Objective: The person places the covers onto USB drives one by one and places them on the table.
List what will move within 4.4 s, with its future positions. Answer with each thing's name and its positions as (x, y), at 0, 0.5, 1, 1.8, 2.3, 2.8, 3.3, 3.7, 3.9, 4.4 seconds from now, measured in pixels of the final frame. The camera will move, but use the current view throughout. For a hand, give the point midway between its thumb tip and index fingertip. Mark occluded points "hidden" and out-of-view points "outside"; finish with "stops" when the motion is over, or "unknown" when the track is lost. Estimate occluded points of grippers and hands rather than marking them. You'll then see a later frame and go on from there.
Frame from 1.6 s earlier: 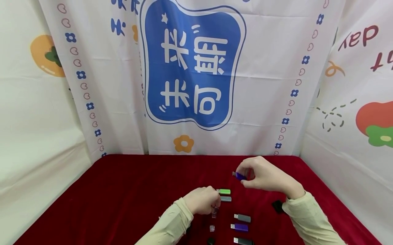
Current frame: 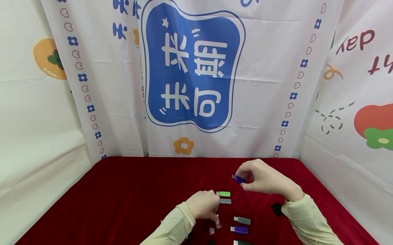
purple USB drive: (239, 179) (239, 180) (240, 179) (235, 182) (229, 187) (229, 188) (228, 188) (227, 184) (227, 182) (227, 179)
clear plastic USB cap: hidden hidden (214, 188) (216, 186) (217, 188) (218, 188) (219, 188) (219, 184) (220, 182) (220, 179)
left hand: (209, 218) (206, 210) (207, 190) (209, 187) (211, 189) (212, 190) (212, 189) (210, 185) (213, 184) (214, 182)
right hand: (233, 182) (233, 183) (234, 183) (229, 184) (223, 189) (223, 189) (222, 191) (221, 186) (221, 184) (220, 180)

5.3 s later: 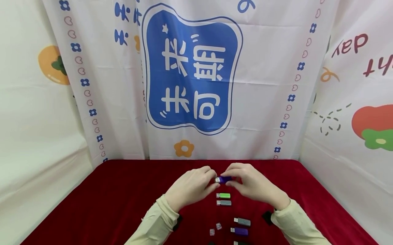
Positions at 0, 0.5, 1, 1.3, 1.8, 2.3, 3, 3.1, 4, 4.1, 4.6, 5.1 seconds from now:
purple USB drive: (223, 180) (224, 201) (223, 207) (221, 210) (225, 210) stops
gray USB drive: (243, 221) (243, 221) (243, 221) (243, 221) (243, 221) (239, 220) (236, 198) (233, 193) (241, 183) (240, 182) (241, 180) (241, 179)
clear plastic USB cap: (217, 180) (219, 202) (218, 207) (217, 211) stops
left hand: (211, 182) (208, 184) (207, 187) (206, 189) (204, 189) (203, 191) (201, 191) (202, 191) (203, 198) (204, 199) (205, 205) (213, 220)
right hand: (218, 182) (221, 201) (219, 208) (220, 211) (232, 210) (236, 221) (230, 202) (229, 198) (235, 188) (235, 187) (235, 185) (235, 184)

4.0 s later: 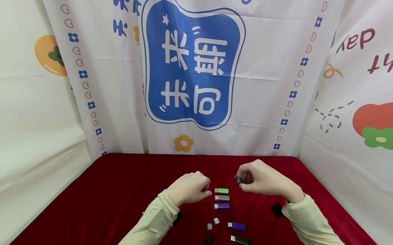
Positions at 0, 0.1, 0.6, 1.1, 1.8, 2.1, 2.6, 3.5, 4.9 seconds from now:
clear plastic USB cap: (216, 220) (216, 220) (216, 220) (216, 220) hidden hidden hidden hidden (221, 176)
left hand: (202, 194) (202, 195) (203, 200) (211, 215) (210, 221) (210, 222) (210, 220) (211, 212) (218, 178)

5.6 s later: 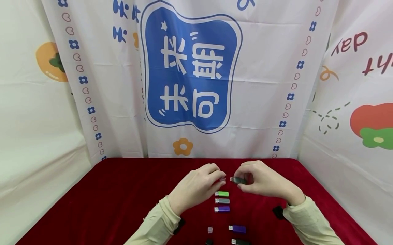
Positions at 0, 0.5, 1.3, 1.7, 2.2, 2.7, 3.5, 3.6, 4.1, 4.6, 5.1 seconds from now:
gray USB drive: (238, 180) (237, 182) (235, 184) (234, 184) (233, 184) (233, 184) (231, 182) (231, 181) (228, 180) (227, 183) (228, 186)
left hand: (220, 180) (220, 182) (221, 184) (220, 185) (221, 185) (221, 185) (219, 184) (219, 184) (216, 182) (215, 185) (215, 188)
right hand: (230, 184) (230, 185) (228, 186) (227, 187) (226, 187) (224, 187) (224, 185) (224, 184) (221, 183) (221, 186) (221, 189)

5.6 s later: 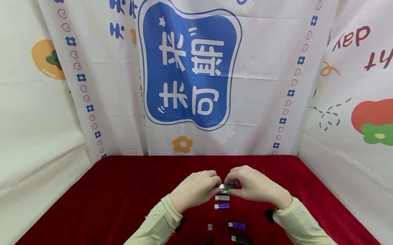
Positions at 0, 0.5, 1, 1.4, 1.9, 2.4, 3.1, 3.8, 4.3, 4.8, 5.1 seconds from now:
gray USB drive: (228, 186) (227, 188) (227, 192) (222, 206) (222, 213) stops
purple USB drive: (237, 225) (237, 225) (237, 225) (237, 225) (237, 225) (237, 225) (237, 225) (235, 226) (235, 227) (238, 213) (243, 199)
clear plastic USB cap: (222, 186) (221, 188) (222, 193) (216, 206) (216, 214) stops
left hand: (214, 189) (213, 191) (208, 194) (205, 196) (205, 197) (204, 198) (203, 199) (202, 200) (202, 201) (202, 203) (203, 208)
right hand: (221, 191) (220, 191) (222, 194) (218, 207) (216, 214) (223, 208) (232, 219) (234, 227) (234, 226) (236, 213) (241, 201)

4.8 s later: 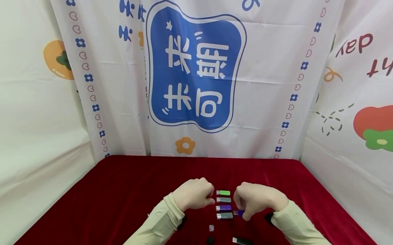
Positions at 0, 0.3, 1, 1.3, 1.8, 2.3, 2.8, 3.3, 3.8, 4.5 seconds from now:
purple USB drive: (240, 214) (245, 200) (245, 189) (245, 188) (246, 187) stops
clear plastic USB cap: (211, 228) (211, 228) hidden hidden hidden hidden hidden hidden hidden (219, 186)
left hand: (205, 203) (206, 208) (205, 227) (205, 229) (207, 229) (207, 229) (206, 226) (206, 222) (208, 207) (214, 186)
right hand: (238, 213) (243, 202) (241, 192) unknown

